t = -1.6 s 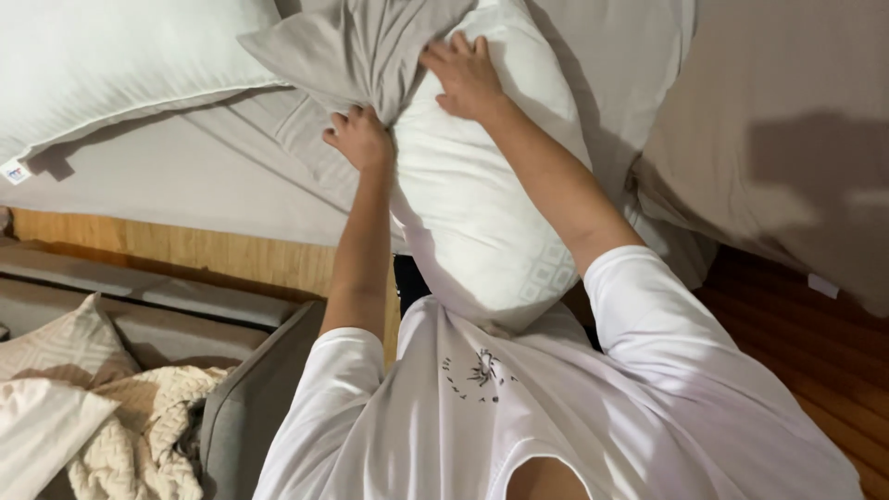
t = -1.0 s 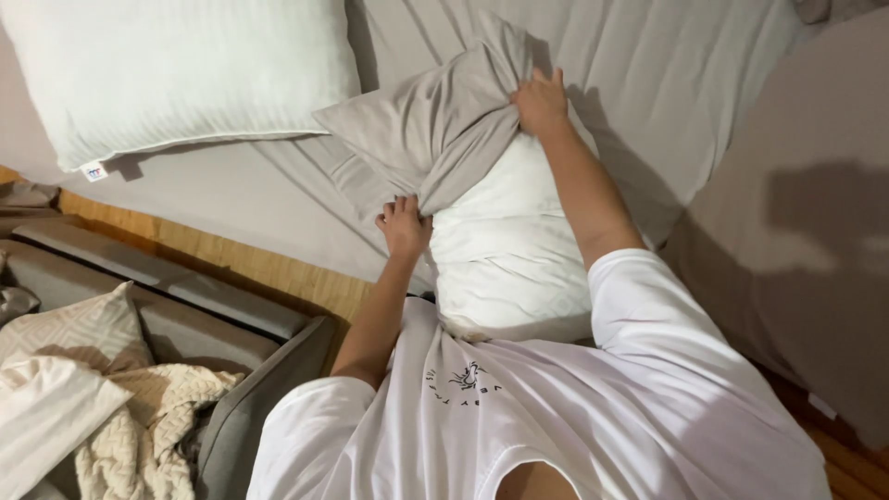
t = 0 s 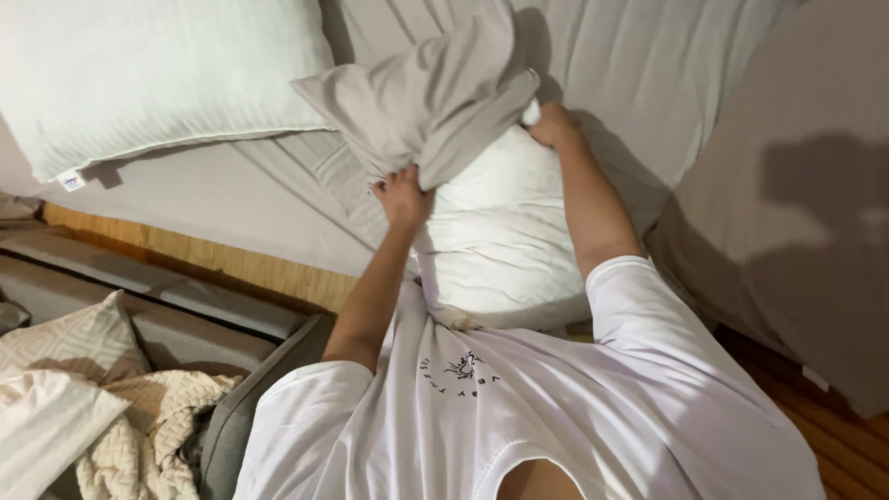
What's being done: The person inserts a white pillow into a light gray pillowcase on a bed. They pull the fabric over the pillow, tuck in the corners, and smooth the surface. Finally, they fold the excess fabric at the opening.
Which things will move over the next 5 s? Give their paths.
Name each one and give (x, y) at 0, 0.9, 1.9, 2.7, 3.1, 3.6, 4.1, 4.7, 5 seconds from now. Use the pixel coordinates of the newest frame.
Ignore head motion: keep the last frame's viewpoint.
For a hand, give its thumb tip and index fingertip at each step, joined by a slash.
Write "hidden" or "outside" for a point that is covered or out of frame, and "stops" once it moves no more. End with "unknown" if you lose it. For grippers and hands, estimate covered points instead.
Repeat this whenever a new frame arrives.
white pillow: (500, 215) (504, 277) (523, 248) (517, 260) (514, 263) (566, 244) (527, 236) (526, 243) (521, 235)
light gray pillowcase: (424, 100) (406, 161) (512, 109) (455, 115) (452, 117) (537, 96) (487, 88) (483, 83) (480, 95)
left hand: (433, 190)/(417, 169) (463, 222)/(476, 203) (472, 188)/(468, 138) (490, 176)/(496, 179) (499, 167)/(491, 165) (509, 142)/(506, 105) (470, 140)/(465, 128) (489, 165)/(473, 155) (473, 181)/(454, 186)
right hand: (519, 124)/(531, 116) (506, 188)/(513, 136) (583, 189)/(592, 171) (530, 208)/(545, 146) (536, 186)/(564, 191) (515, 171)/(531, 165) (520, 125)/(537, 72) (500, 132)/(499, 124) (535, 140)/(540, 118)

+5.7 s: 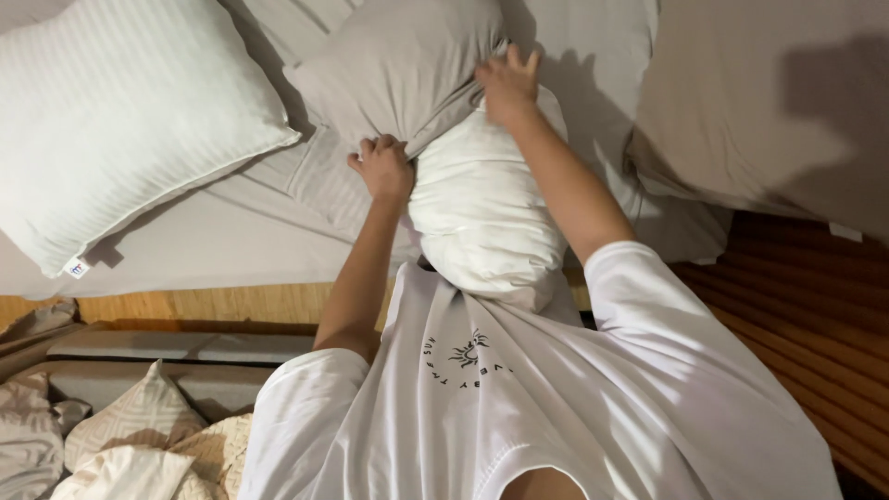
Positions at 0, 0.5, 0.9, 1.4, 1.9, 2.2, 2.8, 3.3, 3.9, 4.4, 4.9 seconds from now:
white pillow: (479, 187) (469, 198) (475, 205) (483, 204) (512, 200) (509, 191) (492, 196) (498, 196) (485, 179) (480, 182) (446, 164)
light gray pillowcase: (400, 69) (409, 58) (399, 74) (471, 59) (501, 61) (492, 61) (456, 49) (467, 61) (451, 27) (464, 32) (418, 24)
left hand: (401, 152)/(403, 152) (432, 134)/(421, 108) (440, 168)/(446, 170) (456, 169)/(444, 141) (500, 143)/(493, 145) (484, 149)/(480, 152) (490, 154)/(458, 105) (463, 155)/(469, 153) (445, 86)/(435, 64) (432, 111)/(413, 93) (360, 108)/(354, 75)
right hand: (491, 117)/(473, 76) (474, 119)/(474, 123) (499, 110)/(478, 89) (502, 121)/(507, 123) (539, 131)/(531, 101) (533, 124)/(558, 103) (501, 111)/(506, 104) (539, 154)/(542, 91) (479, 93)/(494, 59) (477, 87)/(467, 57) (473, 85)/(450, 42)

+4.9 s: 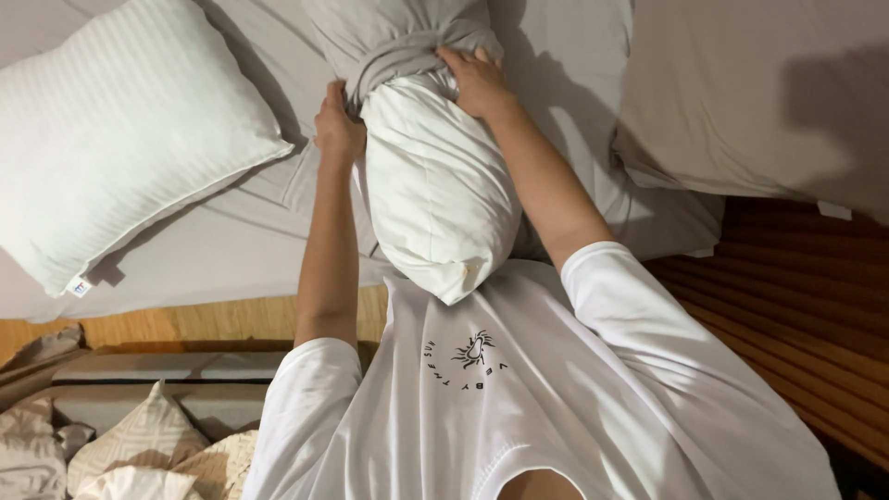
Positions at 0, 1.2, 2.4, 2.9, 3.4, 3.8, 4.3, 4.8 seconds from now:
white pillow: (438, 167) (404, 202) (363, 219) (349, 212) (447, 159) (438, 183) (413, 180) (453, 167)
light gray pillowcase: (403, 33) (372, 64) (370, 81) (379, 81) (412, 42) (414, 38) (368, 58) (438, 33)
left hand: (351, 116)/(344, 85) (395, 145)/(385, 122) (412, 182)/(408, 162) (395, 160)/(396, 158) (387, 92)/(375, 95) (412, 94)/(419, 78) (375, 136)/(368, 104) (406, 87)/(411, 58)
right hand: (460, 89)/(435, 49) (400, 134)/(395, 124) (452, 151)/(446, 133) (438, 165)/(438, 150) (465, 85)/(465, 53) (436, 89)/(438, 92) (425, 108)/(433, 110) (457, 49)/(448, 45)

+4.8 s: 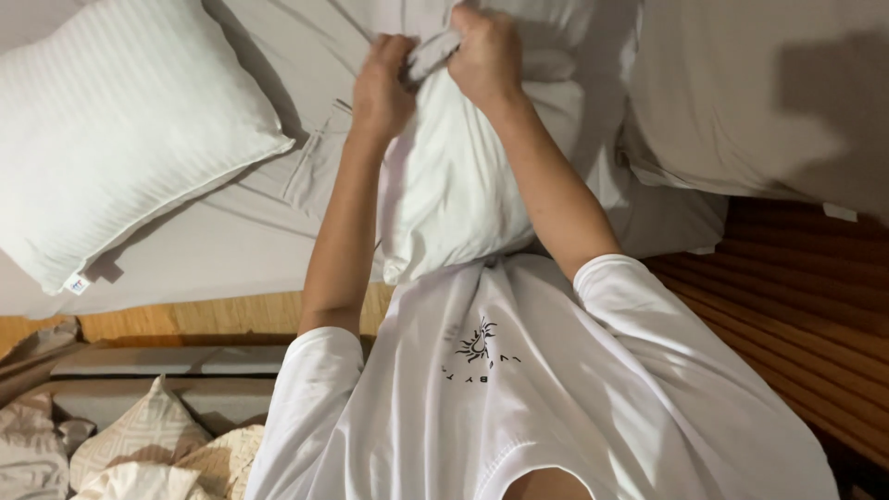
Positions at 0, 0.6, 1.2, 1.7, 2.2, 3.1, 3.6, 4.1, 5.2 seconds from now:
white pillow: (458, 167) (474, 172) (456, 189) (434, 196) (441, 197) (463, 171) (458, 180) (462, 172) (412, 184)
light gray pillowcase: (444, 28) (482, 51) (450, 64) (432, 62) (442, 58) (445, 51) (418, 46) (496, 44) (438, 66)
left hand: (410, 83)/(416, 54) (404, 127)/(400, 104) (436, 145)/(444, 133) (443, 140)/(441, 130) (469, 145)/(465, 118) (403, 129)/(392, 128) (446, 158)/(408, 100) (408, 108)/(416, 79) (440, 150)/(446, 130)
right hand: (464, 44)/(454, 41) (513, 129)/(524, 101) (487, 130)/(491, 109) (463, 140)/(455, 120) (499, 116)/(501, 113) (497, 101)/(494, 82) (478, 76)/(467, 58) (464, 115)/(455, 80) (484, 156)/(475, 132)

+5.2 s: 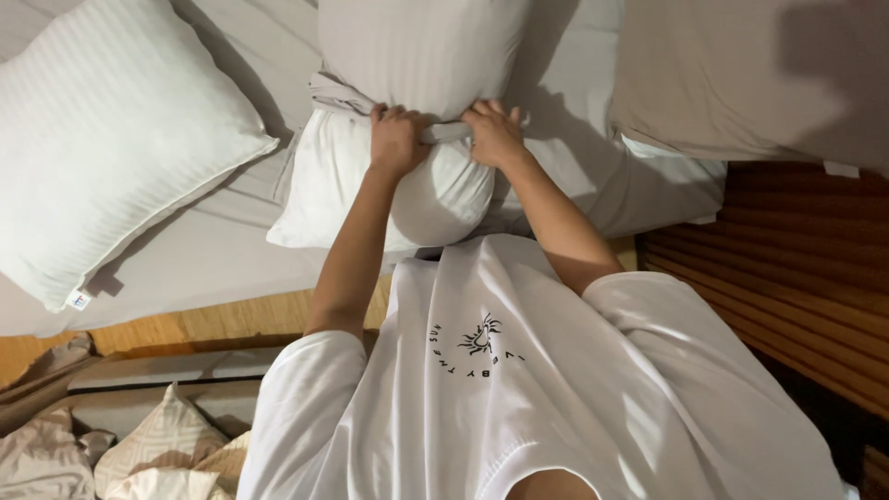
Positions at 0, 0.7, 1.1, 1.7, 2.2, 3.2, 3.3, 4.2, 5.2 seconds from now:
white pillow: (403, 181) (391, 187) (368, 193) (364, 204) (362, 197) (390, 200) (402, 197) (384, 224) (365, 250)
light gray pillowcase: (420, 58) (404, 63) (434, 81) (431, 109) (423, 116) (385, 103) (395, 106) (344, 123) (324, 156)
left hand: (428, 144)/(432, 124) (440, 152)/(440, 131) (443, 185)/(457, 163) (431, 193)/(436, 171) (429, 176)/(434, 161) (398, 154)/(394, 119) (393, 136)/(388, 99) (340, 184)/(337, 169) (353, 221)/(355, 203)
right hand: (474, 147)/(463, 123) (450, 149)/(446, 124) (481, 171)/(476, 162) (464, 195)/(465, 178) (469, 191)/(478, 194) (452, 137)/(454, 130) (447, 115)/(455, 100) (376, 145)/(380, 150) (382, 201)/(373, 189)

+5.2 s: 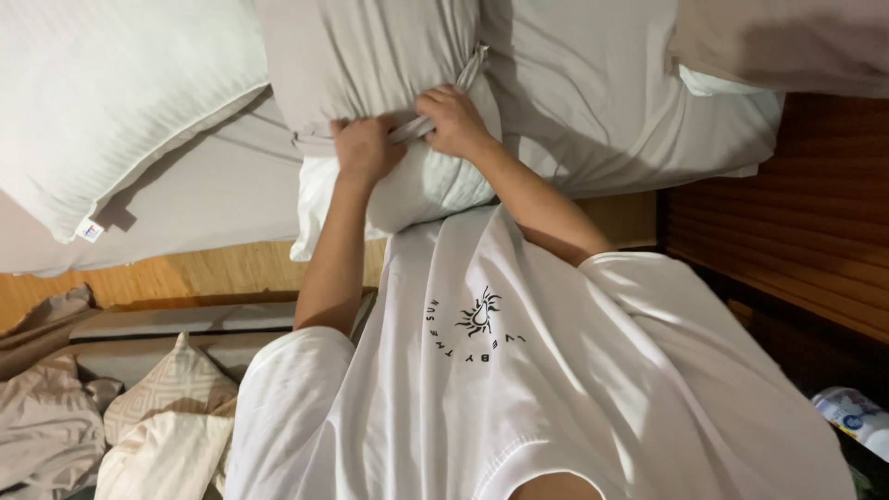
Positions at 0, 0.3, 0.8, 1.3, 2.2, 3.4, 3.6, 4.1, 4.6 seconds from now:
white pillow: (410, 178) (415, 167) (415, 184) (458, 138) (518, 149) (521, 141) (509, 94) (539, 35) (533, 47)
light gray pillowcase: (372, 67) (366, 63) (362, 69) (377, 33) (415, 55) (452, 44) (453, 2) outside outside
left hand: (400, 144)/(401, 125) (397, 140)/(401, 122) (417, 153)/(406, 158) (450, 69)/(437, 39) (524, 91)/(531, 60) (438, 147)/(440, 133) (413, 84)/(420, 60) (442, 25)/outside (392, 23)/(390, 19)
right hand: (430, 125)/(423, 109) (467, 89)/(450, 76) (459, 115)/(448, 95) outside (543, 76)/(528, 31) (557, 104)/(545, 76) (567, 29)/(562, 27) unknown

